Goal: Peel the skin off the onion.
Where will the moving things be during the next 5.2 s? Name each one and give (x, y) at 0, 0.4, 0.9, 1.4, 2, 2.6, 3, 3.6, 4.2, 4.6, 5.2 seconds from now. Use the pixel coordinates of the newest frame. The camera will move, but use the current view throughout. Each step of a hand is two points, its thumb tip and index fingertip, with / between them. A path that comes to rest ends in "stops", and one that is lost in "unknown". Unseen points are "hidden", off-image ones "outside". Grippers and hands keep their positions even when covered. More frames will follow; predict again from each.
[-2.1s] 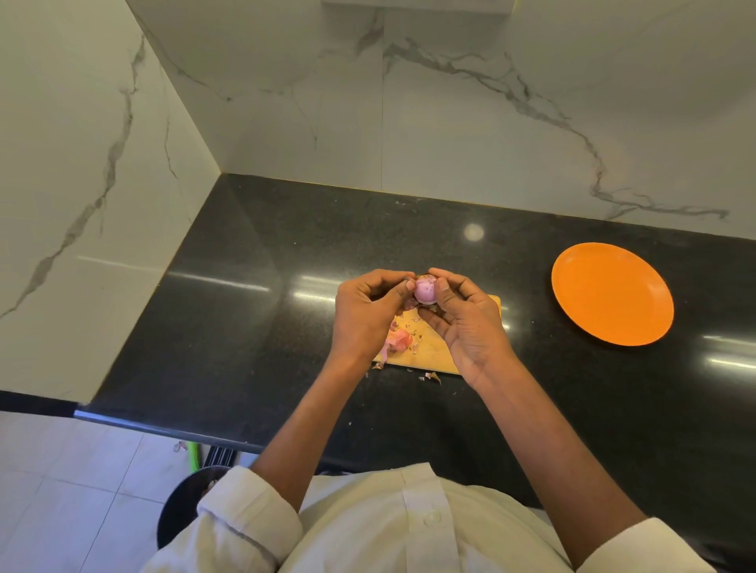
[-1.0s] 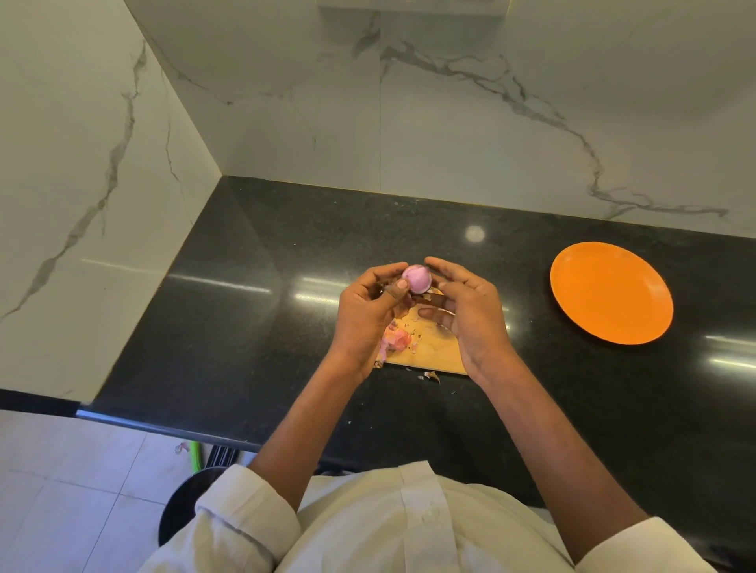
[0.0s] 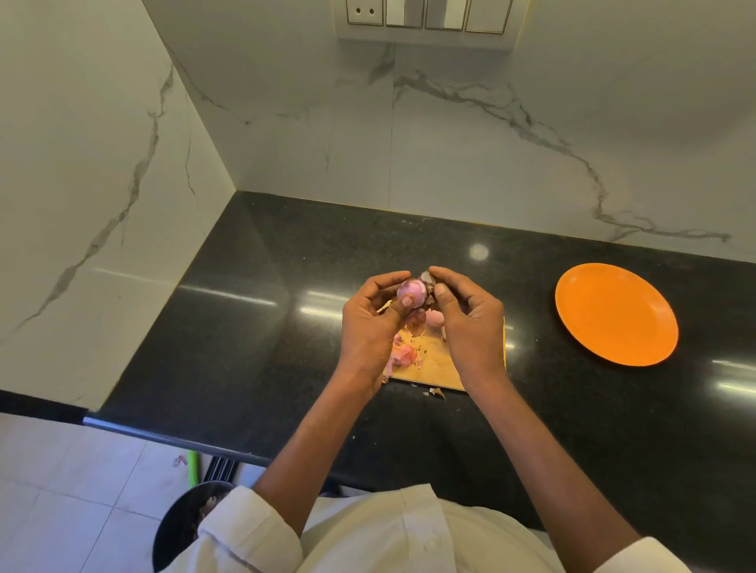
small purple onion: (411, 293) (406, 307) (396, 323) (400, 325) (391, 334) (395, 337) (408, 329) (410, 336) (406, 335) (407, 323) (405, 322)
left hand: (412, 299)/(408, 281) (410, 313)/(399, 298) (399, 328)/(393, 315) (395, 324)/(398, 310) (391, 334)/(389, 322) (400, 348)/(410, 325) (412, 322)/(415, 315) (410, 339)/(413, 324) (406, 338)/(404, 326) (404, 327)/(406, 317) (402, 323)/(407, 309)
right hand: (440, 286)/(432, 273) (415, 305)/(412, 289) (402, 319)/(407, 305) (427, 318)/(423, 300) (404, 328)/(402, 317) (413, 331)/(410, 320) (428, 324)/(424, 309) (434, 331)/(424, 318) (419, 327)/(414, 316) (441, 317)/(428, 306) (414, 317)/(411, 302)

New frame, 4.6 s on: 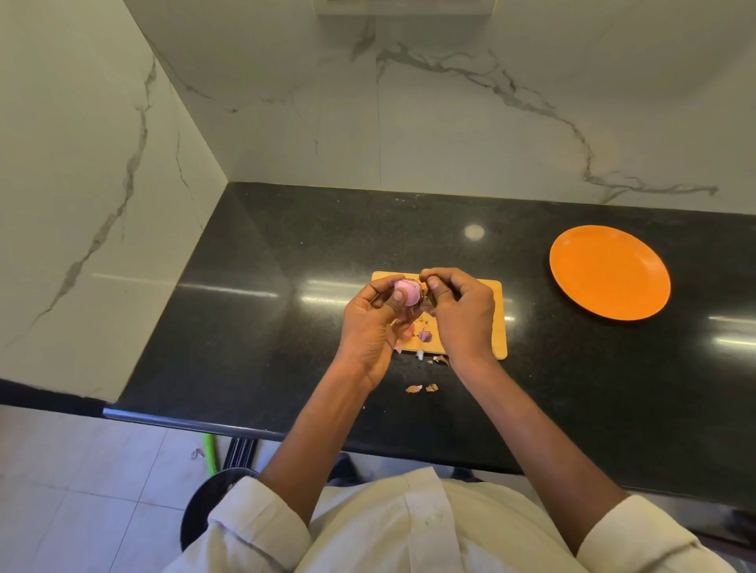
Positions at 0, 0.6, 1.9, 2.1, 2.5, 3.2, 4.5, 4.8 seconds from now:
left hand: (404, 296)/(404, 286) (401, 292)/(405, 279) (405, 290)/(409, 279) (407, 288)/(409, 275) (413, 289)/(416, 277) (409, 282)/(411, 271) (420, 297)/(414, 280) (412, 298)/(411, 280)
right hand: (439, 284)/(425, 274) (412, 284)/(408, 271) (416, 287)/(414, 270) (422, 284)/(418, 270) (424, 279)/(422, 270) (425, 279)/(424, 264) (424, 281)/(420, 270) (425, 281)/(421, 274)

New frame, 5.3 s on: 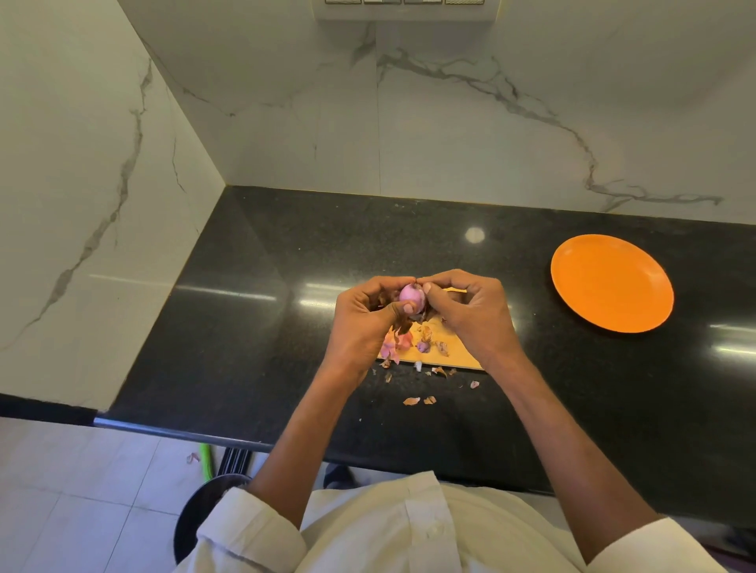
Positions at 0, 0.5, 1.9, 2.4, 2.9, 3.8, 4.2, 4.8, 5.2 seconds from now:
small purple onion: (411, 299) (417, 294) (414, 264) (413, 264) (411, 262) (410, 257) (408, 264) (399, 270) (396, 271)
left hand: (412, 304)/(412, 284) (416, 297)/(420, 276) (415, 268)/(415, 250) (411, 267)/(411, 253) (405, 264)/(411, 253) (399, 262)/(417, 256) (399, 264)/(414, 255) (388, 274)/(399, 256) (385, 274)/(396, 259)
right hand: (424, 290)/(421, 286) (421, 288)/(427, 283) (418, 267)/(426, 251) (426, 265)/(426, 256) (419, 270)/(423, 257) (419, 265)/(419, 246) (420, 271)/(421, 262) (413, 280)/(410, 255) (402, 287)/(404, 259)

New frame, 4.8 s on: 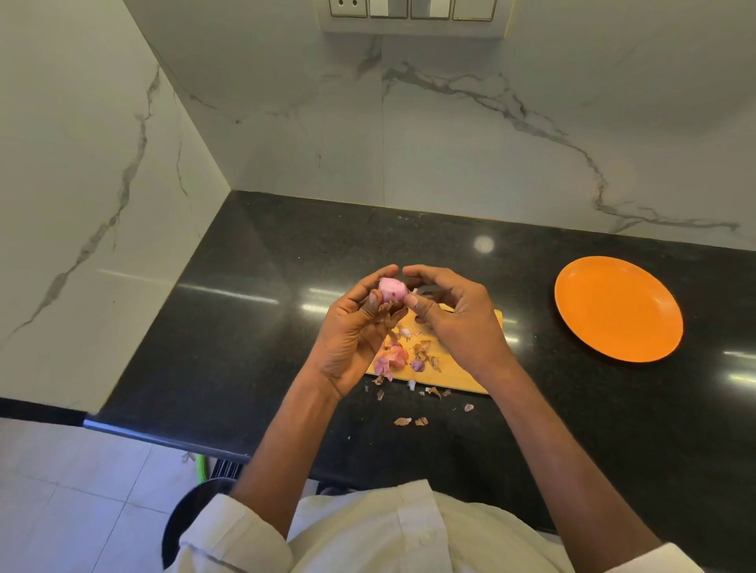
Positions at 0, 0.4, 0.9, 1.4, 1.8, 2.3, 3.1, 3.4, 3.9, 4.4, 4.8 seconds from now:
small purple onion: (392, 289) (389, 290) (396, 296) (392, 288) (394, 289) (394, 290) (393, 303) (394, 305) (401, 299) (389, 307) (392, 317)
left hand: (381, 294)/(394, 275) (378, 293)/(392, 278) (389, 301)/(397, 285) (384, 296)/(396, 277) (390, 301)/(398, 276) (400, 308)/(387, 278) (378, 277)/(384, 296) (368, 273)/(395, 292) (390, 301)/(388, 298) (379, 305)/(379, 301) (387, 315)/(381, 314)
right hand: (406, 301)/(404, 276) (394, 308)/(398, 280) (400, 314)/(402, 298) (403, 302)/(404, 276) (403, 306)/(402, 278) (401, 285)/(401, 271) (397, 307)/(390, 288) (411, 307)/(403, 287) (403, 310)/(410, 288) (396, 316)/(400, 291) (406, 314)/(409, 302)

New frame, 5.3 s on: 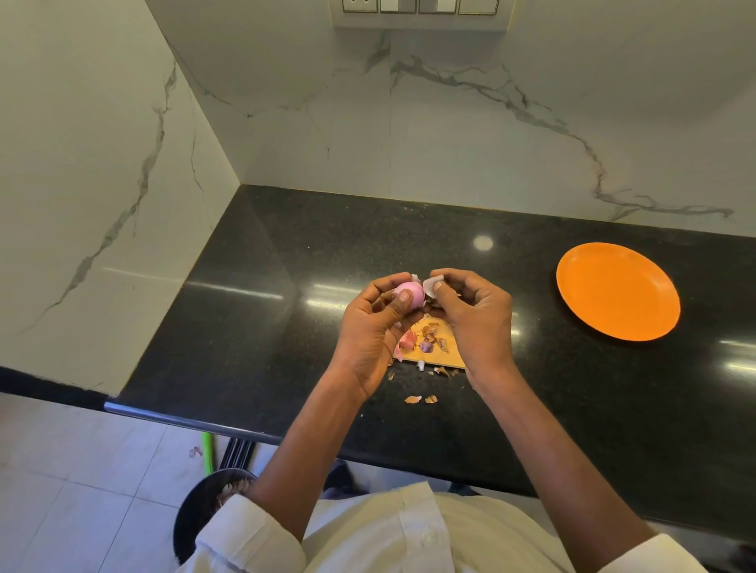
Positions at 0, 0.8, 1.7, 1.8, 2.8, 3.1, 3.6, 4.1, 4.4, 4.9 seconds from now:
small purple onion: (409, 295) (404, 289) (415, 283) (420, 283) (409, 295) (407, 296) (395, 309) (413, 321) (412, 322) (422, 317)
left hand: (408, 293)/(410, 280) (407, 292)/(406, 277) (418, 287)/(413, 272) (421, 286)/(416, 271) (419, 301)/(415, 288) (409, 302)/(410, 290) (401, 312)/(401, 295) (400, 315)/(400, 319) (396, 318)/(396, 316) (402, 315)/(403, 300)
right hand: (439, 282)/(435, 272) (417, 287)/(415, 270) (428, 276)/(430, 271) (432, 277)/(436, 272) (426, 287)/(428, 281) (441, 282)/(439, 274) (422, 316)/(411, 304) (407, 327)/(409, 312) (412, 327)/(411, 314) (428, 306)/(415, 313)

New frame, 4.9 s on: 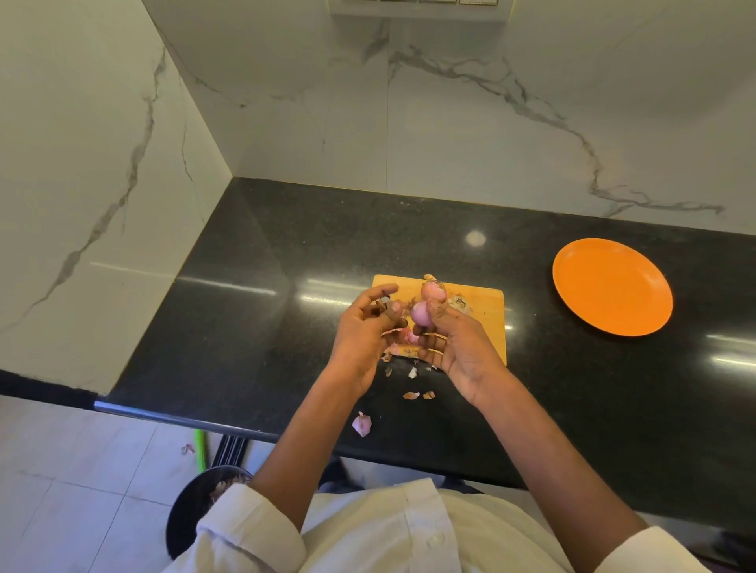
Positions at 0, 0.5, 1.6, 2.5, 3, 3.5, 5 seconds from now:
left hand: (402, 311)/(402, 296) (408, 310)/(412, 305) (400, 302)/(394, 296) (391, 297)/(396, 301) (413, 308)/(415, 303) (418, 308)/(419, 314) (406, 304)/(415, 316)
right hand: (428, 301)/(414, 309) (428, 294)/(407, 314) (416, 318)/(419, 296) (412, 316)/(409, 305) (436, 297)/(413, 308) (438, 293)/(415, 319) (428, 280)/(410, 321)

